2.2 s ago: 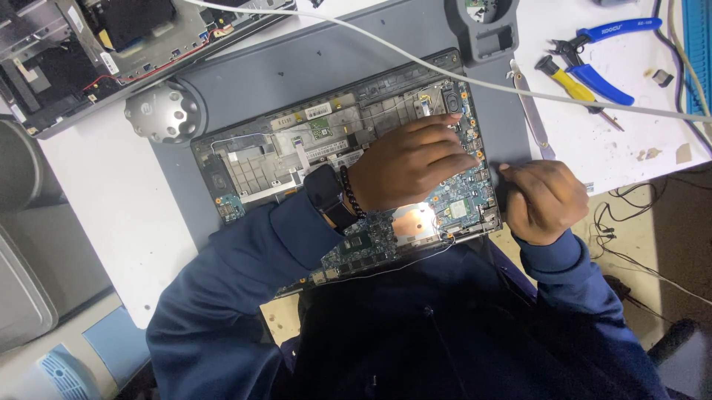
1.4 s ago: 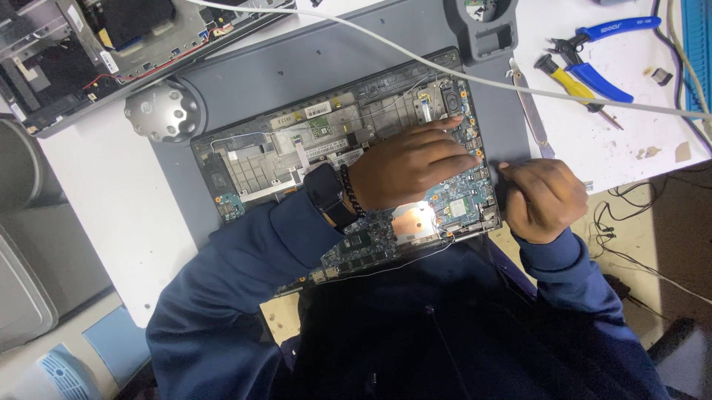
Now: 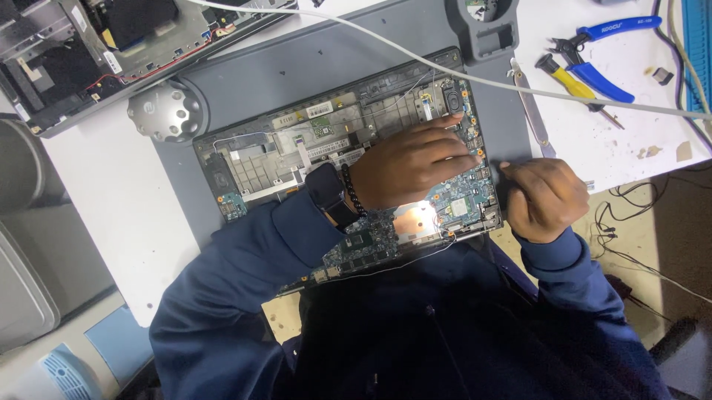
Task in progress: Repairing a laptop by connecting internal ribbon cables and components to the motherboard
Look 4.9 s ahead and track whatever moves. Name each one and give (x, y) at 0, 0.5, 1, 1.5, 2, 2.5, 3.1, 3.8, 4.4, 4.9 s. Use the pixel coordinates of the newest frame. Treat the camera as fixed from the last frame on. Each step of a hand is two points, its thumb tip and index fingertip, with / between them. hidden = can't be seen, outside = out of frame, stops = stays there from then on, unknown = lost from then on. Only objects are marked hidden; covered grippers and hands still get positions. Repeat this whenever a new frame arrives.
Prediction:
left hand: (456, 162)/(477, 162) (456, 163)/(475, 163) (455, 160)/(475, 163) (458, 161)/(474, 157) (460, 161)/(473, 159) (464, 168)/(467, 167) (463, 166)/(466, 166) (456, 161)/(454, 168) (459, 159)/(455, 165) (463, 157)/(461, 161)

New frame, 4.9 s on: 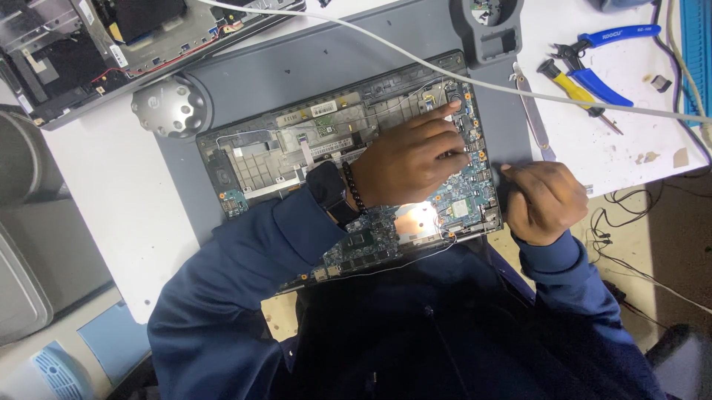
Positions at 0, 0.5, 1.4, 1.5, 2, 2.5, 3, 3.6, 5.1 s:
left hand: (465, 157)/(463, 161) (455, 149)/(460, 162) (463, 155)/(458, 162) (460, 154)/(458, 163) (469, 173)/(488, 175) (359, 344)/(367, 329) (377, 321)/(379, 311) (361, 289)/(375, 280) (425, 272)/(436, 260)
right hand: (524, 182)/(508, 173) (525, 183)/(506, 172) (525, 183)/(508, 173) (524, 183)/(508, 173) (509, 186)/(500, 161) (455, 187)/(454, 170) (453, 182)/(464, 165) (458, 185)/(460, 175) (464, 159)/(457, 166)

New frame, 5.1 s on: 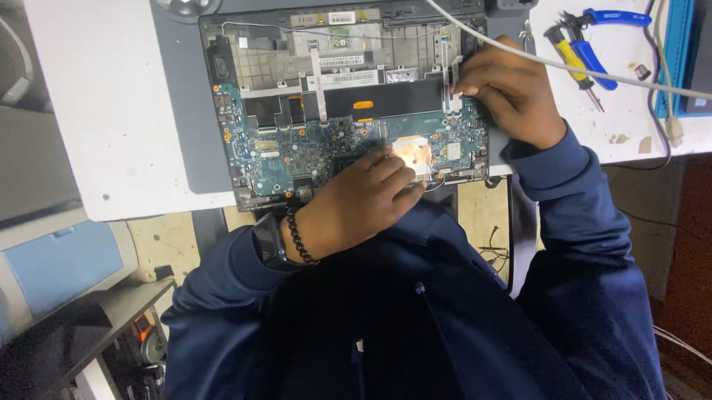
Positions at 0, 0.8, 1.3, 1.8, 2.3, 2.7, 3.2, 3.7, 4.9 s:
short white ribbon cable: (457, 78) (464, 74) (460, 65) (457, 60) (462, 51) (462, 43) (468, 23) stops
thin dark wire with small connector: hidden hidden hidden hidden hidden (465, 76) (470, 79) (477, 88) (465, 105)
left hand: (406, 194)/(419, 184) (436, 136)/(433, 133) (443, 138)/(438, 133) (443, 138)/(438, 135) (439, 141)/(435, 139) (426, 116)/(417, 129) (428, 120)/(424, 125) (432, 115)/(411, 137) (434, 115)/(424, 125)
right hand: (465, 82)/(455, 92) (461, 80)/(456, 87) (455, 87)/(449, 89) (458, 92)/(453, 95) (463, 90)/(459, 88) (478, 92)/(456, 101) (483, 90)/(474, 86) (481, 97)/(528, 50) (458, 110)/(484, 82)

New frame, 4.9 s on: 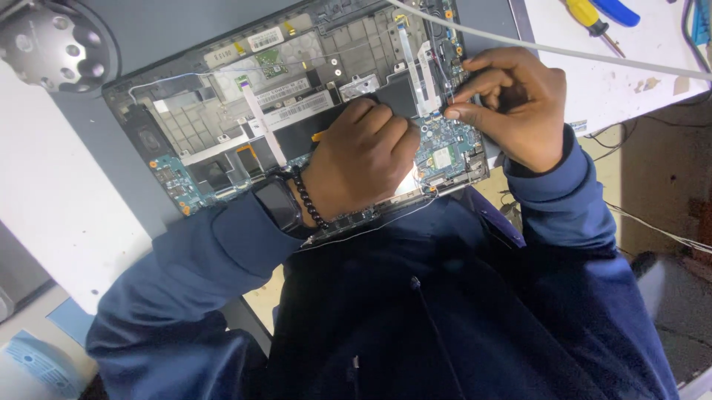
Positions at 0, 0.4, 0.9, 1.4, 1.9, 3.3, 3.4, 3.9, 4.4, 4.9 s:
left hand: (412, 132)/(404, 141) (417, 136)/(411, 139) (449, 110)/(444, 124) (453, 98)/(448, 103) (463, 103)/(453, 103) (453, 108)/(432, 114) (453, 109)/(431, 114) (456, 107)/(433, 118) (454, 107)/(435, 117) (453, 109)/(439, 117)
right hand: (442, 107)/(468, 68) (444, 108)/(469, 81) (457, 104)/(470, 88) (452, 105)/(466, 99) (454, 116)/(463, 100) (452, 113)/(461, 104) (452, 115)/(462, 104) stops

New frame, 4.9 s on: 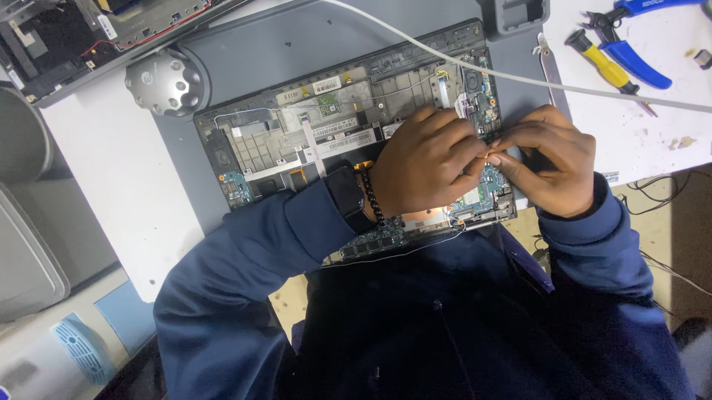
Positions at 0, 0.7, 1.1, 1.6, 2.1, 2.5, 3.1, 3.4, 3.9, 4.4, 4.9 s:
right hand: (486, 154)/(498, 147) (486, 154)/(496, 150) (491, 154)/(528, 144) (493, 154)/(518, 145) (487, 154)/(502, 163) (495, 157)/(496, 157) (488, 157)/(494, 151) (486, 159)/(488, 154) (488, 160)/(487, 155) (486, 160)/(483, 154) (484, 160)/(488, 161)

